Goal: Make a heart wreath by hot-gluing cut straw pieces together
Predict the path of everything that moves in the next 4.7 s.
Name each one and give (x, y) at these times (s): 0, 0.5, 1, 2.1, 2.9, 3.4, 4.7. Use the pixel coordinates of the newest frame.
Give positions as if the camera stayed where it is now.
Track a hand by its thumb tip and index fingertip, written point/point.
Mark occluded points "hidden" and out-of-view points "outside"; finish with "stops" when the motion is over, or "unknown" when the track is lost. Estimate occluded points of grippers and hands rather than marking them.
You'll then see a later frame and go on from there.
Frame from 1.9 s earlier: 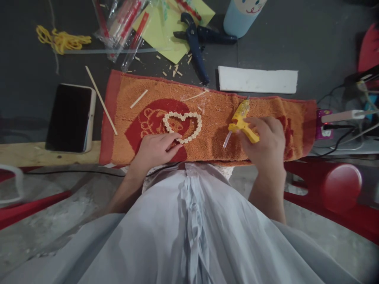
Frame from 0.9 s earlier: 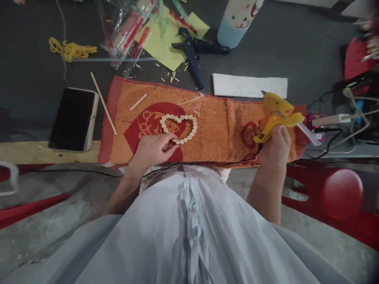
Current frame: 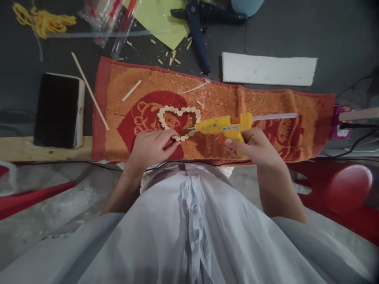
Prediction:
yellow hot glue gun: (228, 127) (215, 123) (213, 121) (209, 117) (212, 117) (249, 104) (248, 112)
right hand: (224, 142)/(226, 148) (214, 130)/(227, 142) (211, 128)/(226, 139) (208, 123)/(232, 131) (209, 124)/(233, 131) (244, 115)/(245, 128) (190, 136)/(184, 136)

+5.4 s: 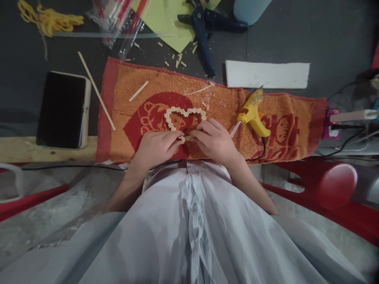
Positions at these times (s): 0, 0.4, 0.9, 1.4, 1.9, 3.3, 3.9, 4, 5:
heart wreath of cut straw pieces: (186, 124) (186, 124) (186, 122) (187, 121) (186, 122) (187, 120) (189, 116) (188, 115) (188, 112)
left hand: (182, 141)/(181, 136) (182, 142)/(182, 136) (178, 142)/(175, 137) (177, 146)/(179, 144) (162, 124)/(160, 116) (175, 120)/(165, 108) (173, 114)/(166, 102) (173, 113)/(165, 102) (176, 108)/(166, 99)
right hand: (195, 136)/(189, 138) (196, 136)/(188, 137) (197, 135)/(190, 133) (198, 132)/(193, 131) (196, 134)/(191, 133) (203, 133)/(203, 121) (203, 130)/(205, 118) (203, 129)/(205, 117) (202, 125)/(204, 114)

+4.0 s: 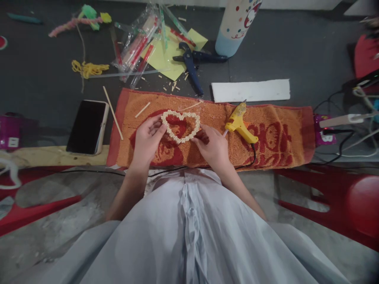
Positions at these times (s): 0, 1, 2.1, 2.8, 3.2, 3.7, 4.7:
left hand: (167, 125)/(163, 117) (168, 120)/(163, 114) (166, 130)/(160, 124) stops
right hand: (194, 137)/(195, 127) (192, 134)/(195, 125) (194, 138)/(193, 126) (193, 141)/(195, 128) (194, 140)/(196, 130) (195, 141)/(201, 137) (192, 145)/(196, 137)

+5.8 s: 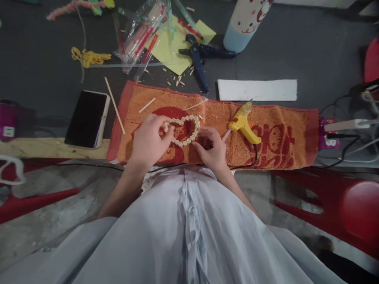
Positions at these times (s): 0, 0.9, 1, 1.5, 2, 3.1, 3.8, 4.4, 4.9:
left hand: (172, 128)/(170, 122) (194, 139)/(189, 141) (194, 139)/(190, 140) (194, 139)/(191, 140) (193, 137)/(189, 138) (193, 140)/(188, 141) (190, 139)/(185, 138) (189, 139)/(185, 138) (150, 124)/(155, 120)
right hand: (193, 142)/(198, 131) (196, 141)/(199, 135) (197, 141)/(200, 135) (198, 141)/(205, 136) (196, 139)/(202, 130) (198, 139)/(206, 136) (206, 134)/(204, 128) (191, 118)/(200, 131) (187, 110)/(195, 121)

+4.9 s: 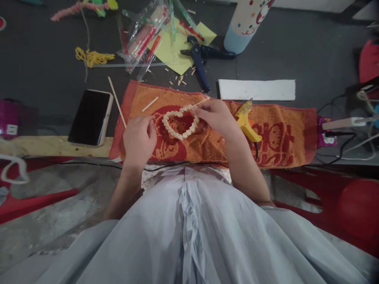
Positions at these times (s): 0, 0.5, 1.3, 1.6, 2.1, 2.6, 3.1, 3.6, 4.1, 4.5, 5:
heart wreath of cut straw pieces: (181, 123) (183, 115) (177, 109) (176, 107) (187, 113) (194, 151) (197, 177) (196, 178) (185, 124) (180, 111) (181, 109)
left hand: (153, 121)/(158, 118) (152, 127)/(154, 117) (178, 132)/(174, 130) (176, 130)/(171, 127) (176, 136)/(174, 126) (177, 143)/(176, 132) (176, 153)/(180, 148) unknown
right hand: (189, 108)/(197, 119) (196, 101)/(202, 112) (201, 102)/(196, 101) (189, 125)/(195, 109) (187, 131)/(190, 120) (191, 142)/(195, 124) (199, 152)/(191, 143) (201, 150)/(190, 147) (188, 140)/(191, 130) (191, 133)/(193, 127) (191, 127)/(192, 123)

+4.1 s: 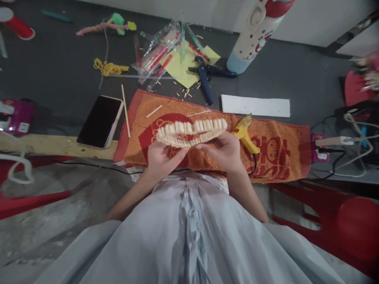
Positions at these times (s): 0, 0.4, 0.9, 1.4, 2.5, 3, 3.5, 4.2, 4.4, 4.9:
heart wreath of cut straw pieces: (192, 133) (188, 121) (188, 119) (192, 119) (208, 118) (206, 115) (203, 115) (201, 118) stops
left hand: (187, 147)/(183, 143) (189, 142)/(184, 137) (190, 138)/(187, 132) (196, 138)/(189, 129) (205, 141)/(201, 128) (200, 138)/(194, 132) (199, 138)/(191, 133) (197, 141)/(192, 138) stops
right hand: (194, 147)/(197, 139) (197, 141)/(198, 136) (197, 136)/(198, 132) (198, 135)/(199, 132) (211, 135)/(212, 134) (208, 134)/(211, 135) (207, 133)/(208, 136) (205, 142)/(208, 136) (205, 142)/(207, 137) (208, 140)/(209, 136)

